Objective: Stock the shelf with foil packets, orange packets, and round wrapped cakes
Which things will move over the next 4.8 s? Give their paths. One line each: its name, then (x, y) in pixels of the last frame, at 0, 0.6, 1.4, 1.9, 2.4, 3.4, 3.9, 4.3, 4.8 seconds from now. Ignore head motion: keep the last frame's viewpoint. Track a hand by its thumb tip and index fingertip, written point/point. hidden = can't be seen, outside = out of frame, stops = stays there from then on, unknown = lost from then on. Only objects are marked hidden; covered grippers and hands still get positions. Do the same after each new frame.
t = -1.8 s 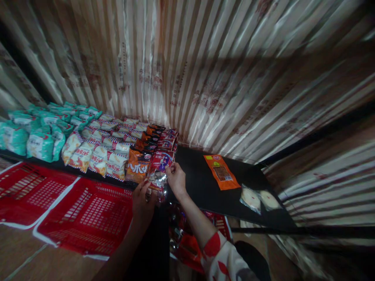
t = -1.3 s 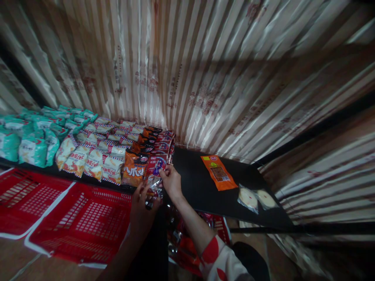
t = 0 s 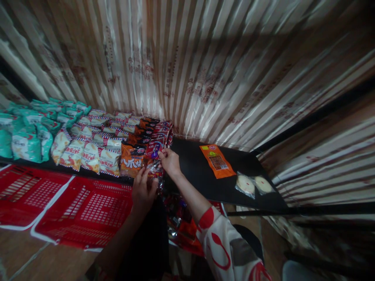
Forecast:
left hand: (155, 180)/(150, 170) (153, 189)/(155, 180) (157, 184)/(157, 176) (157, 187)/(157, 182) (157, 187)/(158, 181) (149, 183)/(148, 174) (152, 180)/(151, 171) (156, 172)/(157, 163) (162, 159)/(159, 149)
right hand: (159, 151)/(160, 155) (160, 150)/(162, 154) (161, 148)/(162, 152) (161, 149)/(163, 153) (163, 148)/(166, 152) (164, 152)/(164, 152) (163, 154)/(168, 147) (172, 161)/(171, 155) (169, 160)/(169, 153)

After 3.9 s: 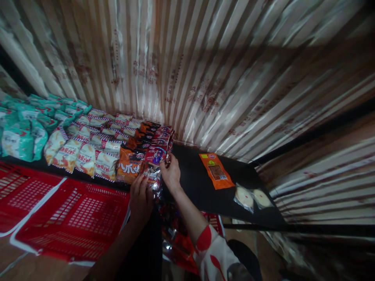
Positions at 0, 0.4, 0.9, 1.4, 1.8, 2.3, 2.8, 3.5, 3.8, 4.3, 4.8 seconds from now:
left hand: (149, 188)/(148, 178) (154, 180)/(155, 170) (161, 166)/(158, 156) (160, 169)/(159, 158) (161, 169)/(159, 158) (160, 170)/(157, 160) (158, 172)/(155, 164) (158, 173)/(154, 164) (158, 173)/(155, 164) (163, 177)/(162, 167) (193, 226)/(197, 210)
right hand: (163, 161)/(167, 153) (171, 169)/(170, 163) (168, 168)/(168, 160) (167, 167)/(167, 158) (170, 167)/(168, 158) (175, 171)/(171, 165) (171, 171)/(163, 166) (168, 176)/(164, 167) (169, 174)/(164, 166) (172, 181)/(167, 172) (190, 213)/(183, 200)

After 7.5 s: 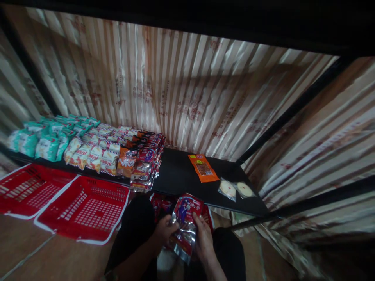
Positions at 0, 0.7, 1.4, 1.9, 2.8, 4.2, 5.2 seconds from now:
red and silver foil packet: (186, 225) (186, 204) (183, 194) (177, 186) (167, 175) (151, 149) (153, 144)
left hand: (179, 223)/(177, 221) (180, 202)/(177, 207) (174, 199)/(173, 199) (169, 193)/(169, 192) (157, 184)/(156, 179) (146, 163)/(147, 157) (151, 157)/(150, 151)
right hand: (194, 213)/(193, 213) (187, 209)/(188, 206) (186, 196)/(184, 196) (178, 190)/(179, 189) (167, 181)/(169, 183) (153, 152)/(155, 148) (154, 146)/(153, 145)

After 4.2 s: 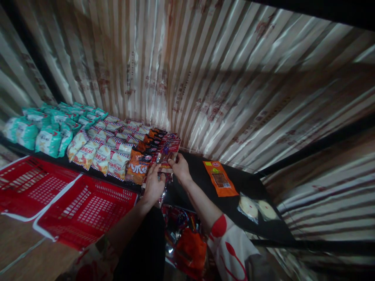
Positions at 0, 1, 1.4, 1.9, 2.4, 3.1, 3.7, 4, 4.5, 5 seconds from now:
red and silver foil packet: (167, 156) (169, 149) (168, 148) (168, 147) (169, 147) (168, 145) (170, 144) (171, 142) stops
left hand: (161, 174)/(161, 165) (166, 166)/(164, 156) (166, 164)/(164, 155) (165, 163)/(165, 155) (165, 165)/(163, 156) (165, 165)/(162, 157) (167, 159)/(164, 151) (170, 154)/(168, 148) (171, 151)/(171, 145) (170, 150)/(171, 146)
right hand: (169, 160)/(171, 155) (170, 151)/(168, 149) (168, 148)/(167, 149) (166, 146)/(166, 148) (166, 144)/(167, 146) (171, 145)/(169, 142) (172, 143)/(171, 143) (173, 141)/(173, 142) stops

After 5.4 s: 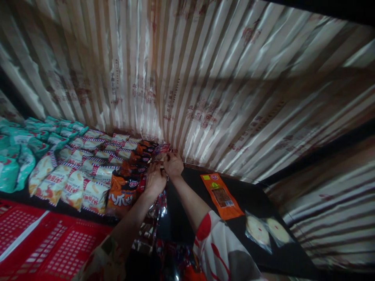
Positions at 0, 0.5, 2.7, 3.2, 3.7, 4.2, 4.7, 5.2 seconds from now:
red and silver foil packet: hidden hidden (183, 269) outside outside outside (195, 247) (181, 203)
left hand: (162, 171)/(162, 164) (176, 191)/(179, 177) outside/(180, 280) outside outside outside (180, 250)/(178, 236) (171, 209)/(166, 194)
right hand: (167, 156)/(167, 154) (182, 178)/(180, 172) (188, 276)/(181, 270) outside outside outside (204, 277)/(205, 247) (187, 218)/(190, 199)

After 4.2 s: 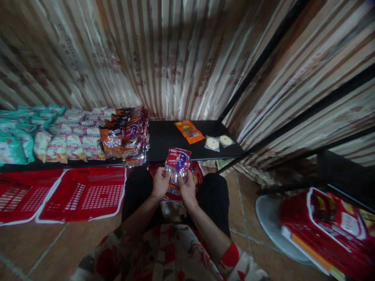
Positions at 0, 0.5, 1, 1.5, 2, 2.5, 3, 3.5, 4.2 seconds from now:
red and silver foil packet: (176, 167) (167, 149) (153, 129) (145, 121) (138, 114) stops
left hand: (169, 172)/(168, 170) (159, 155)/(158, 150) (149, 135)/(145, 130) (141, 128)/(139, 124) (135, 122)/(134, 119) (136, 123)/(134, 121) (136, 123)/(136, 119) (136, 124)/(136, 120) (137, 122)/(137, 117)
right hand: (180, 173)/(183, 167) (169, 153)/(172, 147) (155, 131)/(158, 125) (146, 121)/(149, 118) (141, 115)/(141, 111) (139, 113)/(140, 111) (138, 113)/(140, 111) (137, 114)/(141, 110) (138, 116)/(140, 112)

